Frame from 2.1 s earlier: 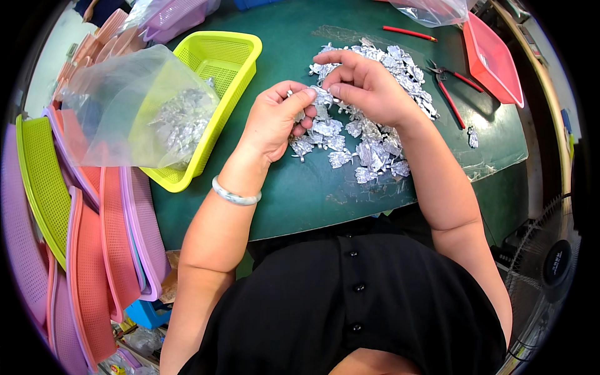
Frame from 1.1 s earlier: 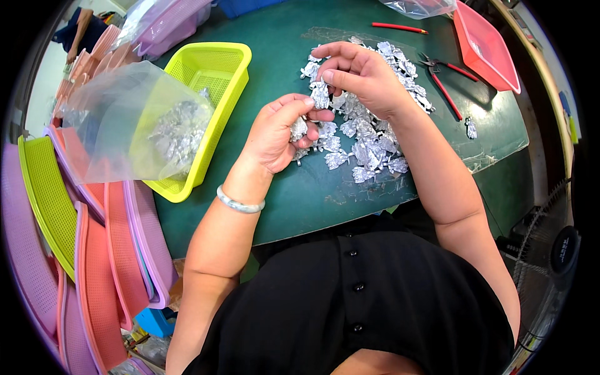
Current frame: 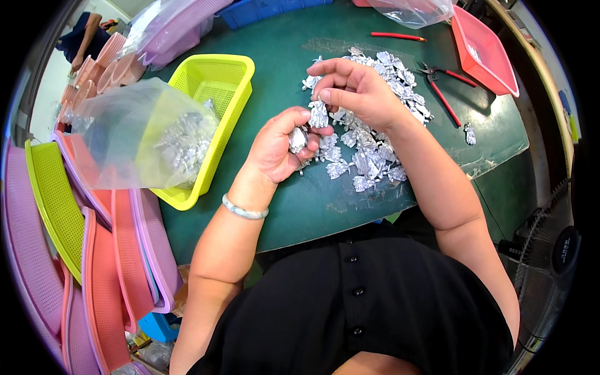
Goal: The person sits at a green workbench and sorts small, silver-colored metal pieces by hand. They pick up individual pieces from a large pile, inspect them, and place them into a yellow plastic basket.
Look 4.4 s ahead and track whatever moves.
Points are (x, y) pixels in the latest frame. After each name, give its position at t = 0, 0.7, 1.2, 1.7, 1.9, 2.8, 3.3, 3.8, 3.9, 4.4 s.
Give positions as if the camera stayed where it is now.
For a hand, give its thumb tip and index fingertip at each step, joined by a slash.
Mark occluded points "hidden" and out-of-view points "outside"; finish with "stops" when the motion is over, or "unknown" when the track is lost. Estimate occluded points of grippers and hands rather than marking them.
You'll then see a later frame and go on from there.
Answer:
handful of silver metal pieces: (297, 140) (295, 137) (286, 116) (283, 116) (283, 117) (295, 137) (298, 140) stops
silver metal pendant: (318, 113) (312, 107) (311, 110) (311, 112) (311, 112) (308, 104) (316, 112) (312, 109) stops
left hand: (304, 112)/(316, 115) (305, 111)/(310, 109) (308, 111)/(306, 107) (308, 110)/(305, 107) (308, 110)/(305, 106) (304, 108)/(306, 105) (309, 112)/(314, 111) stops
right hand: (323, 94)/(311, 75) (325, 97)/(311, 75) (321, 105)/(309, 76) (321, 103)/(310, 76) (320, 103)/(310, 78) (319, 100)/(310, 71) (321, 94)/(314, 68) (324, 91)/(312, 64) stops

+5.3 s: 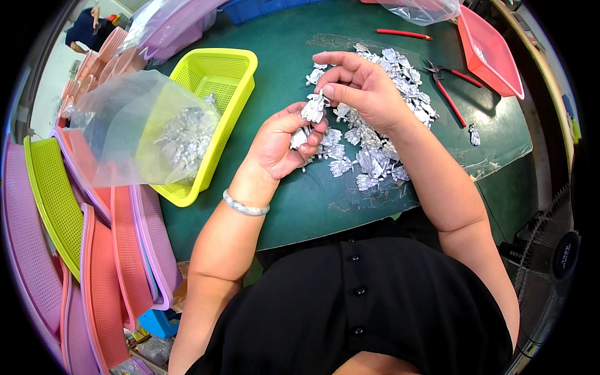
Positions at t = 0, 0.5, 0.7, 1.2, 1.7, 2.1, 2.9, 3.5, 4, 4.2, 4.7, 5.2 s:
handful of silver metal pieces: (299, 139) (301, 138) (296, 132) (279, 123) (296, 130) (300, 139) (303, 139) (303, 134) (303, 132) (303, 133) (307, 140) (306, 140)
left hand: (307, 112)/(318, 109) (305, 100)/(323, 105) (291, 93)/(313, 97) (284, 97)/(282, 80) (304, 103)/(308, 100) (307, 103)/(318, 101) (310, 107)/(320, 102) (315, 114)/(315, 102) (301, 103)/(316, 99) (301, 103)/(316, 99) (315, 104)/(326, 107) (306, 101)/(326, 107)
right hand: (328, 89)/(315, 62) (326, 89)/(314, 71) (327, 99)/(313, 76) (332, 130)/(306, 103) (328, 92)/(315, 73) (327, 90)/(315, 72) (330, 89)/(313, 70) (330, 95)/(313, 68) unknown

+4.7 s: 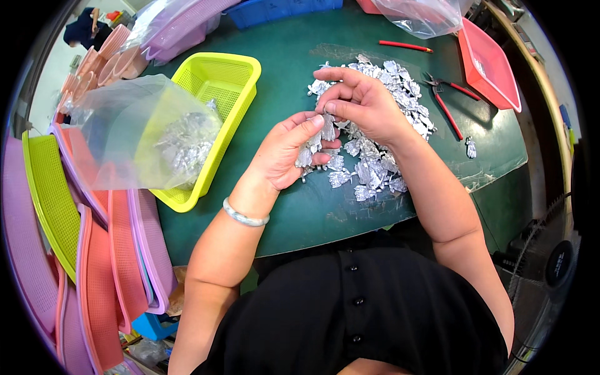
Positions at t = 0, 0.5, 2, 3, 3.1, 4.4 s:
handful of silver metal pieces: (307, 150) (307, 149) (96, 98) hidden hidden hidden
left hand: (317, 115)/(327, 118) (308, 111)/(327, 118) (105, 108)/(102, 95) (285, 160)/(283, 143) (290, 163)/(286, 144) (309, 131)/(306, 125)
right hand: (329, 105)/(317, 78) (325, 106)/(315, 76) (338, 126)/(326, 103) (347, 94)/(346, 70) (345, 99)/(342, 74) (343, 98)/(339, 77)

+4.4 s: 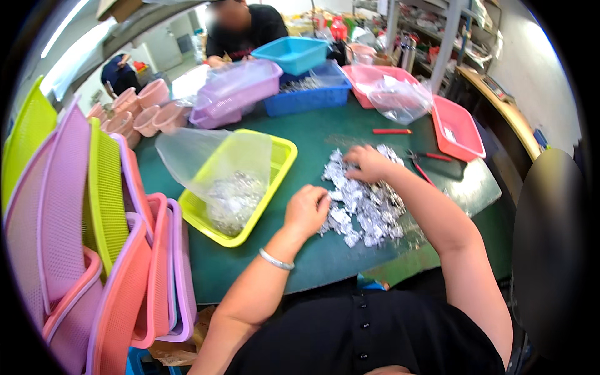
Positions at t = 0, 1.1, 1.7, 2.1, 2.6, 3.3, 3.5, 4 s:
left hand: (327, 198)/(325, 195) (329, 198)/(327, 197) (325, 200)/(324, 197) (325, 201)/(323, 198) (325, 200)/(324, 198) (319, 194)/(318, 182) (311, 183)/(325, 191) (312, 189)/(330, 192)

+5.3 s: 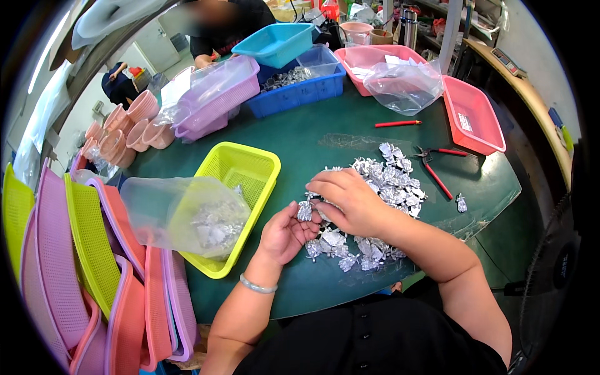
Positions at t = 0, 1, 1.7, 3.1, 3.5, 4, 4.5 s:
left hand: (291, 203)/(315, 206) (280, 196)/(307, 192) (280, 195)/(304, 192) (306, 216)/(310, 191) (310, 217)/(314, 189) (311, 210)/(323, 202) (281, 196)/(316, 197)
right hand: (323, 206)/(312, 187) (334, 212)/(318, 190) (337, 214)/(316, 191) (323, 225)/(308, 191) (326, 226)/(308, 188) (321, 227)/(303, 194) (328, 213)/(318, 175)

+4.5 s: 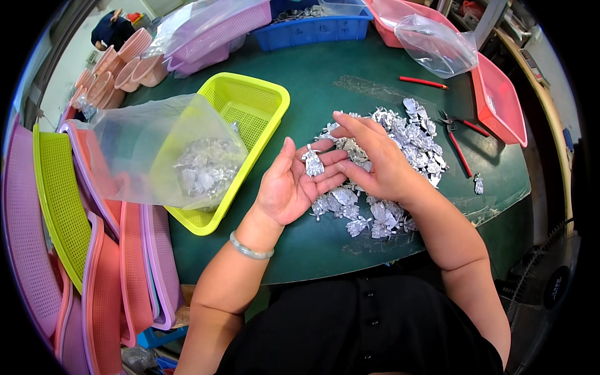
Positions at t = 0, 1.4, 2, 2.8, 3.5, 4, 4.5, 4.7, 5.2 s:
silver metal pendant: (312, 162) (305, 177) (293, 163) hidden hidden (299, 167) (300, 164) (300, 162) (300, 158)
silver metal pendant: hidden hidden hidden (325, 154) (326, 158) (312, 158) (308, 159) (306, 160) (315, 175)
left hand: (288, 137)/(330, 143) (301, 147)/(321, 146) (298, 148)/(303, 143) (306, 145)/(313, 147) (305, 146)/(314, 145) (295, 143)/(309, 140) (296, 142)/(309, 140) (295, 142)/(309, 143) (315, 153)/(318, 148)
right hand: (343, 165)/(339, 117) (296, 128)/(225, 4) (337, 139)/(322, 117) (337, 151)/(324, 130) (340, 161)/(331, 132) (344, 165)/(329, 140) (347, 170)/(327, 144) (345, 167)/(327, 138) (342, 162)/(329, 124)

